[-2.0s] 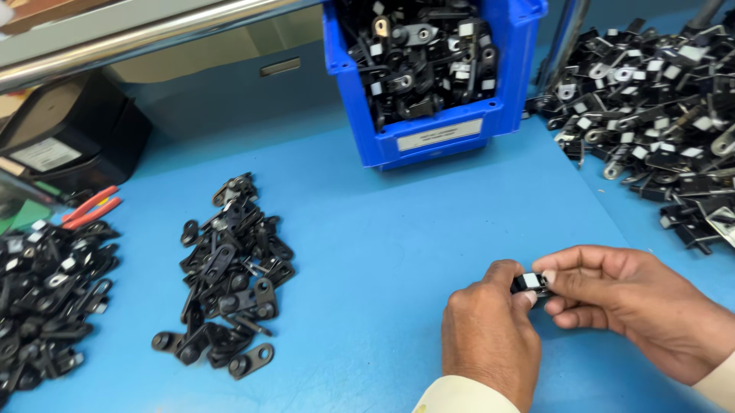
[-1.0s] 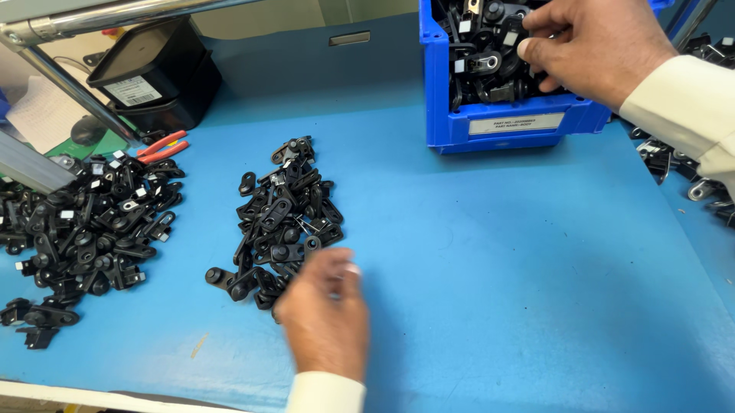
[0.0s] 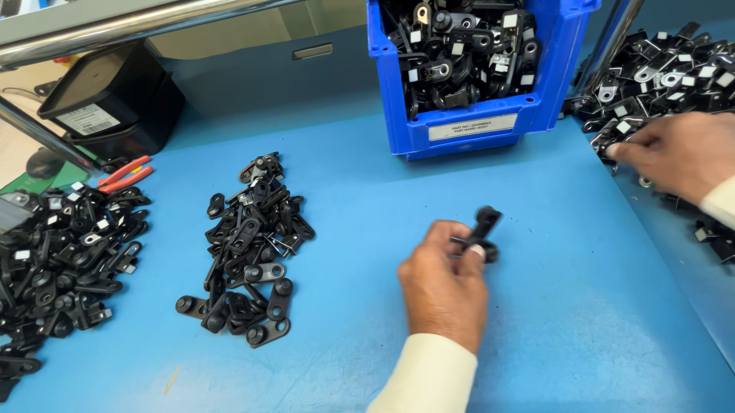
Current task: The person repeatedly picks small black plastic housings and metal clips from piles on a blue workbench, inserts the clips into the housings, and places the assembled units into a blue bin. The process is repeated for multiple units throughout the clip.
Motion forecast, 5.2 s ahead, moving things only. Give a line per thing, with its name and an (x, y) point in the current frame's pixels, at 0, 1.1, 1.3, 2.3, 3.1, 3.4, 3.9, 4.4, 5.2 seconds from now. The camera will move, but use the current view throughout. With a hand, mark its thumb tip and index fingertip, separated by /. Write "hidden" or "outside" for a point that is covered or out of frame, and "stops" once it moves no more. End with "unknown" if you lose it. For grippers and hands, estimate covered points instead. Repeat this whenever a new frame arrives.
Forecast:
black oval housing: (482, 249) (491, 259) (520, 295) (543, 269) (591, 262) (574, 255) (571, 239) (573, 241) (575, 246)
black oval housing: (486, 223) (469, 237) stops
metal clip with black-and-white block: hidden (573, 209) (579, 220) (588, 226) (585, 252) (581, 260) (581, 240) (581, 242) (573, 244)
left hand: (473, 248)/(466, 234) (487, 279)/(480, 271) (529, 317)/(512, 290) (526, 257)/(522, 265) (565, 251)/(566, 259) (569, 253)/(564, 250) (588, 246)/(566, 219) (574, 245)/(565, 237) (591, 257)/(565, 232)
right hand: (619, 154)/(642, 153) (567, 226)/(575, 204) (579, 224)/(584, 213) (589, 237)/(591, 216) (593, 266)/(591, 247) (588, 273)/(581, 250) (598, 240)/(587, 239) (596, 241)/(586, 239) (584, 250)/(585, 271)

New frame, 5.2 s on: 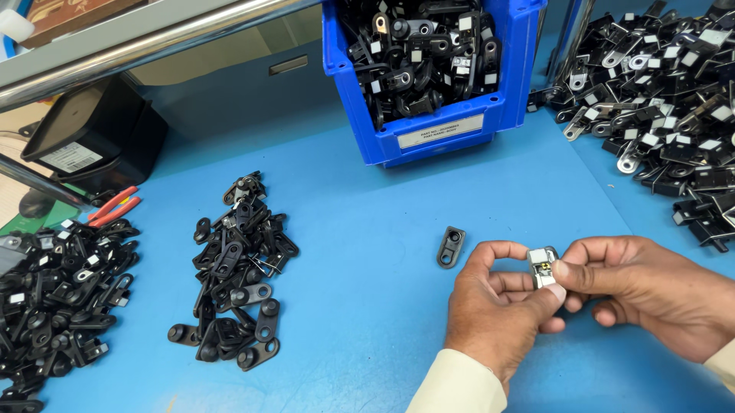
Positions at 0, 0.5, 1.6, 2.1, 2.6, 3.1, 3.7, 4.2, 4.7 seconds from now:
black oval housing: (544, 268) (528, 269) (535, 286) (539, 292) (557, 282) (560, 286) (554, 312) (552, 297) (567, 295)
metal clip with black-and-white block: (542, 266) (528, 273) (534, 286) (545, 293) (563, 282) (565, 286) (557, 308) (554, 298) (571, 292)
left hand: (554, 289)/(528, 257) (528, 285)/(501, 242) (554, 298)/(513, 267) (541, 289)/(521, 275) (572, 277)/(564, 271) (583, 294)/(570, 286) (585, 307)/(579, 321) (576, 290)/(572, 305) (566, 281)/(571, 302)
right hand: (559, 269)/(562, 291) (555, 287)/(550, 275) (566, 296)/(556, 302) (601, 271)/(590, 276) (585, 290)/(576, 295) (604, 287)/(587, 295) (594, 299)/(584, 304) (599, 285)/(585, 290) (593, 261)/(576, 271)

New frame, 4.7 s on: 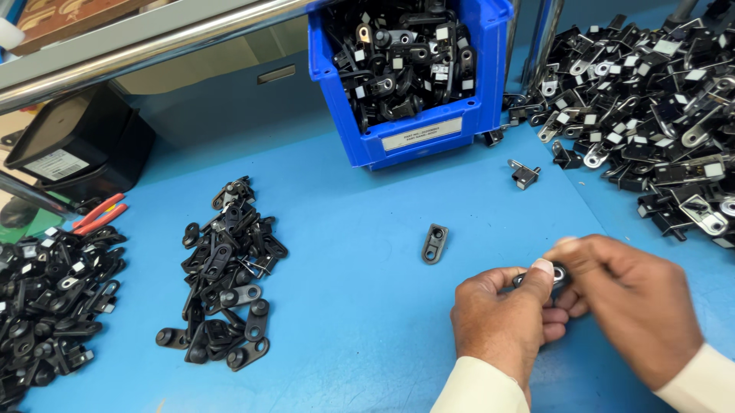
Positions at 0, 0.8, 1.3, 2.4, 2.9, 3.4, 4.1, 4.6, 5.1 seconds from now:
black oval housing: (542, 278) (509, 259) (454, 269) hidden hidden hidden hidden hidden hidden
black oval housing: (434, 244) (434, 244) (434, 244) (434, 244) (442, 245) (477, 246) (489, 233) (489, 240) (498, 239)
metal clip with black-and-white block: (546, 275) (514, 257) (459, 272) hidden hidden hidden hidden hidden hidden
metal clip with black-and-white block: (524, 174) (524, 174) (524, 174) (524, 174) (524, 174) (514, 176) (538, 209) (555, 219) (547, 214)
left hand: (540, 263)/(545, 283) (510, 265)/(495, 253) (452, 283)/(440, 263) (257, 316)/(256, 304) (230, 256)/(231, 236) (380, 244)/(386, 234) (483, 232)/(466, 226) (486, 241)/(473, 231) (487, 231)/(479, 233)
right hand: (565, 246)/(551, 257) (541, 259)/(534, 251) (483, 259)/(479, 257) (368, 125)/(366, 124) (420, 252)/(419, 233) (496, 176)/(487, 155) (519, 209)/(543, 197) (539, 222)/(537, 199) (533, 216)/(544, 194)

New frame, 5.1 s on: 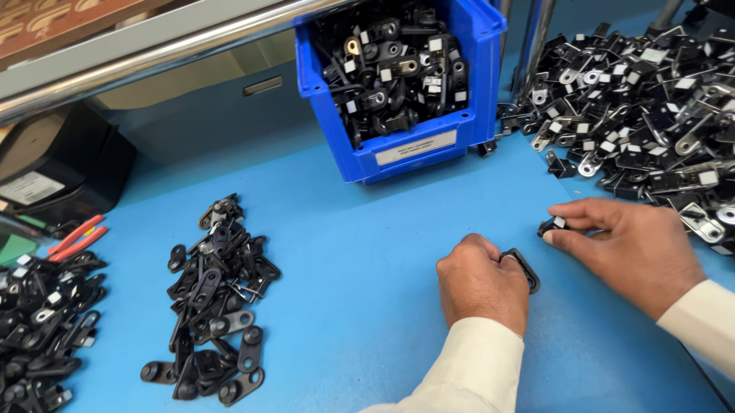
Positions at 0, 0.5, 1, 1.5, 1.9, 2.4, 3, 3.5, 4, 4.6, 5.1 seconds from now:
black oval housing: (521, 270) (550, 273) (550, 264) (548, 251) (542, 249) (537, 262) (539, 279) (524, 281) (529, 276) (521, 274) (517, 267)
metal clip with black-and-white block: (552, 226) (552, 259) (549, 266) (549, 255) (540, 251) (532, 260) (529, 277) (520, 279) (522, 273) (513, 273) (510, 268)
left hand: (507, 259)/(498, 261) (524, 258)/(525, 267) (538, 257)/(539, 260) (562, 263)/(537, 235) (549, 268)/(531, 256) (544, 276)/(527, 253) (550, 294)/(521, 267) (535, 291)/(513, 269) (538, 286)/(518, 254) (534, 275)/(507, 255) (530, 270)/(502, 256)
right hand: (552, 239)/(562, 214) (562, 268)/(563, 250) (561, 275)/(554, 251) (569, 247)/(561, 249) (568, 243)/(559, 244) (565, 257)/(560, 250) (552, 272)/(554, 291) (546, 270)/(539, 287) (554, 284)/(551, 295) (561, 300)/(551, 281) (554, 284)/(543, 286)

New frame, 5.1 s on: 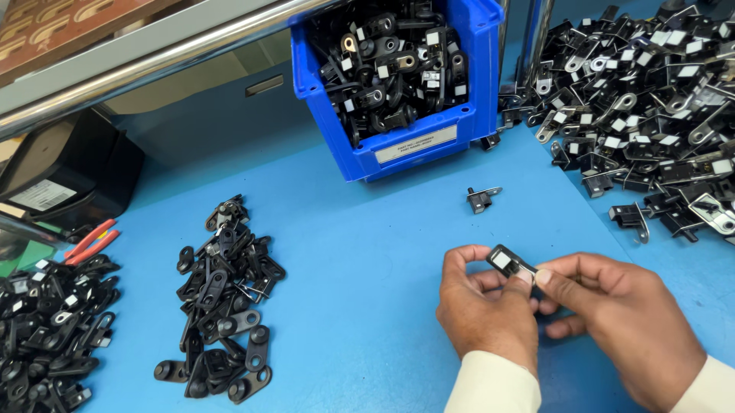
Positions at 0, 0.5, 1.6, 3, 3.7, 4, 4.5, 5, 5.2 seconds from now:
black oval housing: (512, 266) (528, 284) (496, 285) hidden hidden hidden hidden hidden hidden
metal clip with black-and-white block: (510, 265) (532, 283) (503, 285) hidden hidden hidden hidden hidden hidden
metal clip with black-and-white block: (480, 200) (480, 200) (480, 200) (480, 200) (480, 200) (480, 200) (491, 220) (505, 219) (510, 235)
black oval housing: hidden hidden hidden hidden hidden hidden (353, 343) (407, 356) (411, 349)
left hand: (524, 269)/(496, 256) (525, 279)/(506, 270) (486, 273)/(478, 279) (346, 353)/(349, 337) (151, 311)/(129, 297) (135, 313)/(132, 296) (336, 331)/(331, 328) (397, 353)/(390, 348) (395, 359)/(398, 353)
right hand: (552, 281)/(542, 283) (555, 280)/(553, 284) (519, 283)/(521, 270) (304, 96)/(308, 87) (400, 259)/(401, 246) (408, 240)/(410, 213) (427, 260)/(432, 234) (486, 263)/(482, 235) (497, 278)/(488, 247)

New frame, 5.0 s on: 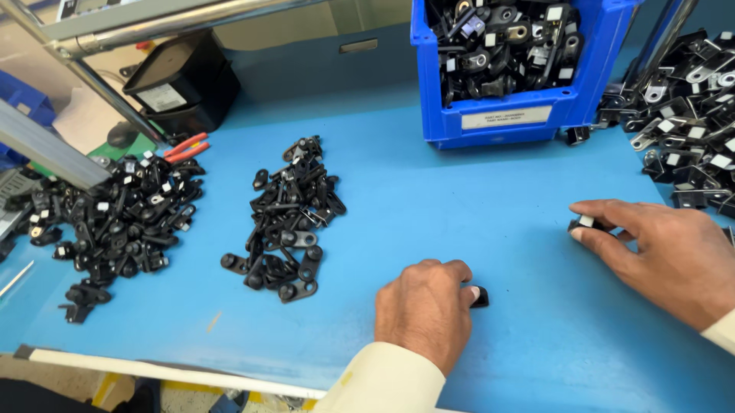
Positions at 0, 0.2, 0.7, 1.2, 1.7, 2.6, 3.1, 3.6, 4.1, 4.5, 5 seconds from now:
metal clip with black-and-white block: (586, 225) (587, 242) (582, 245) (581, 276) (570, 279) (571, 273) (558, 273) (566, 277) (558, 283) (555, 269) (549, 262)
black oval housing: (478, 297) (483, 293) (477, 265) (546, 267) (549, 263) (553, 256) (549, 256) (565, 264) (553, 268) (551, 256) (543, 248)
left hand: (469, 291)/(461, 286) (463, 298)/(467, 294) (472, 259)/(463, 249) (524, 251)/(520, 260) (530, 250)/(530, 267) (558, 262)/(550, 246) (546, 272)/(533, 249) (569, 270)/(558, 241) (550, 275)/(545, 248) (549, 263)/(545, 233) (546, 257)/(539, 229)
right hand: (580, 239)/(581, 211) (588, 256)/(583, 225) (571, 245)/(579, 220) (579, 274)/(583, 258) (567, 274)/(572, 256) (580, 263)/(576, 258) (576, 256)/(573, 257) (588, 261)/(583, 285) (583, 268)/(577, 279) (575, 279)/(569, 284) (571, 266)/(569, 271)

